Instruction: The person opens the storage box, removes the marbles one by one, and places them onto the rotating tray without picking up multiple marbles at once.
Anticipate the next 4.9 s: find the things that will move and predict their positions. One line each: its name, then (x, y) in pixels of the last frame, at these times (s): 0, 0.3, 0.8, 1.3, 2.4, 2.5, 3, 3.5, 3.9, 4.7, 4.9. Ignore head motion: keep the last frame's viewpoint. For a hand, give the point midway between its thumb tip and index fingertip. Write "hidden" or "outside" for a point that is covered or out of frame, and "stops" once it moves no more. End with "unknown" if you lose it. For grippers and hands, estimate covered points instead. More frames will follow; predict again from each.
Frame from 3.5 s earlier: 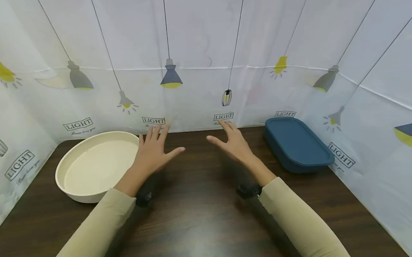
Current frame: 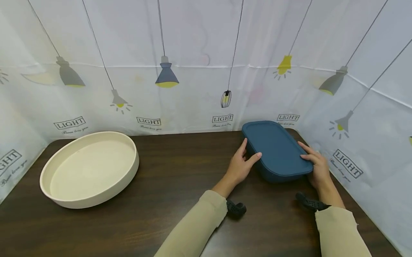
blue storage box: (274, 176) (267, 177) (258, 178) (241, 183) (191, 192) (187, 191) stops
blue box lid: (277, 148) (270, 148) (258, 149) (240, 152) (189, 158) (186, 157) (186, 156) (186, 156) (186, 155) (187, 154) (188, 152)
left hand: (256, 144) (251, 143) (239, 144) (223, 149) (171, 152) (169, 151) (169, 151) (168, 150) stops
right hand: (301, 146) (295, 146) (283, 147) (266, 149) (218, 156) (215, 155) (212, 149) (211, 147) (212, 146) (213, 143) (214, 141)

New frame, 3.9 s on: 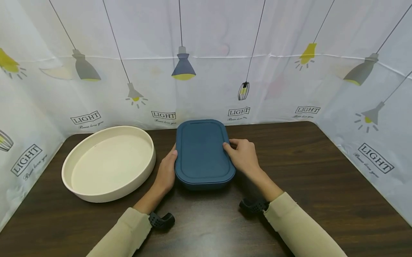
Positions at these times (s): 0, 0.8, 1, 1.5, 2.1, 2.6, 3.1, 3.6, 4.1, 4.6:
blue storage box: (205, 186) (205, 187) (205, 187) (206, 185) (200, 160) (207, 155) stops
blue box lid: (204, 151) (206, 149) (206, 147) (209, 144) (234, 133) (257, 139) (266, 145) (262, 152) (262, 155) (265, 157)
right hand: (230, 141) (231, 137) (232, 136) (235, 132) (262, 123) (283, 129) (289, 136) (285, 140) (283, 144) (287, 147)

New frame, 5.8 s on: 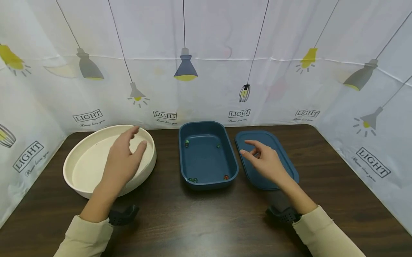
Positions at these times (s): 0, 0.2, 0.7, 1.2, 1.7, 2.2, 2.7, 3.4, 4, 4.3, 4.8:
round cream rotating tray: (108, 161) (108, 161) (108, 161) (111, 161) (111, 162) (110, 161) (115, 163) stops
left hand: (148, 133) (118, 128) (61, 142) (82, 147) (84, 152) (85, 152) (91, 154) stops
right hand: (246, 146) (241, 150) (236, 156) (240, 154) (242, 152) stops

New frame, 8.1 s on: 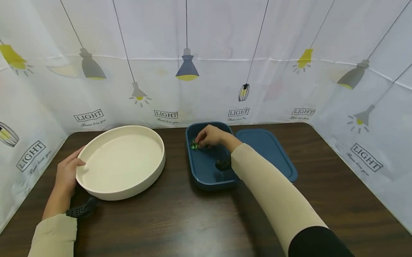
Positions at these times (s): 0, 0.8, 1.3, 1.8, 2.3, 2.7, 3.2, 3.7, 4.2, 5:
yellow-green glass marble: hidden hidden (201, 129) (169, 133) (140, 150) (128, 167) (133, 168) (133, 170) (133, 170) (125, 185)
right hand: (203, 145) (203, 146) (203, 129) (174, 132) (148, 148) (138, 163) (141, 166) (142, 167) (141, 161) (187, 129)

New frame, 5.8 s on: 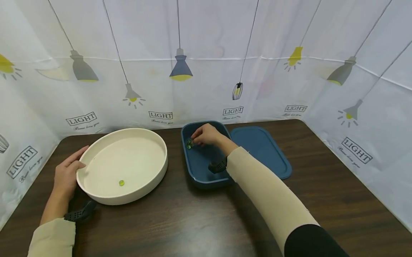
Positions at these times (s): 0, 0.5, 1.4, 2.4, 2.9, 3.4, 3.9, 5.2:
small glass marble: hidden hidden (192, 144) (163, 134) (142, 147) (131, 158) (132, 162) (132, 164)
right hand: (197, 141) (198, 143) (197, 144) (170, 135) (149, 147) (139, 159) (141, 163) (142, 165)

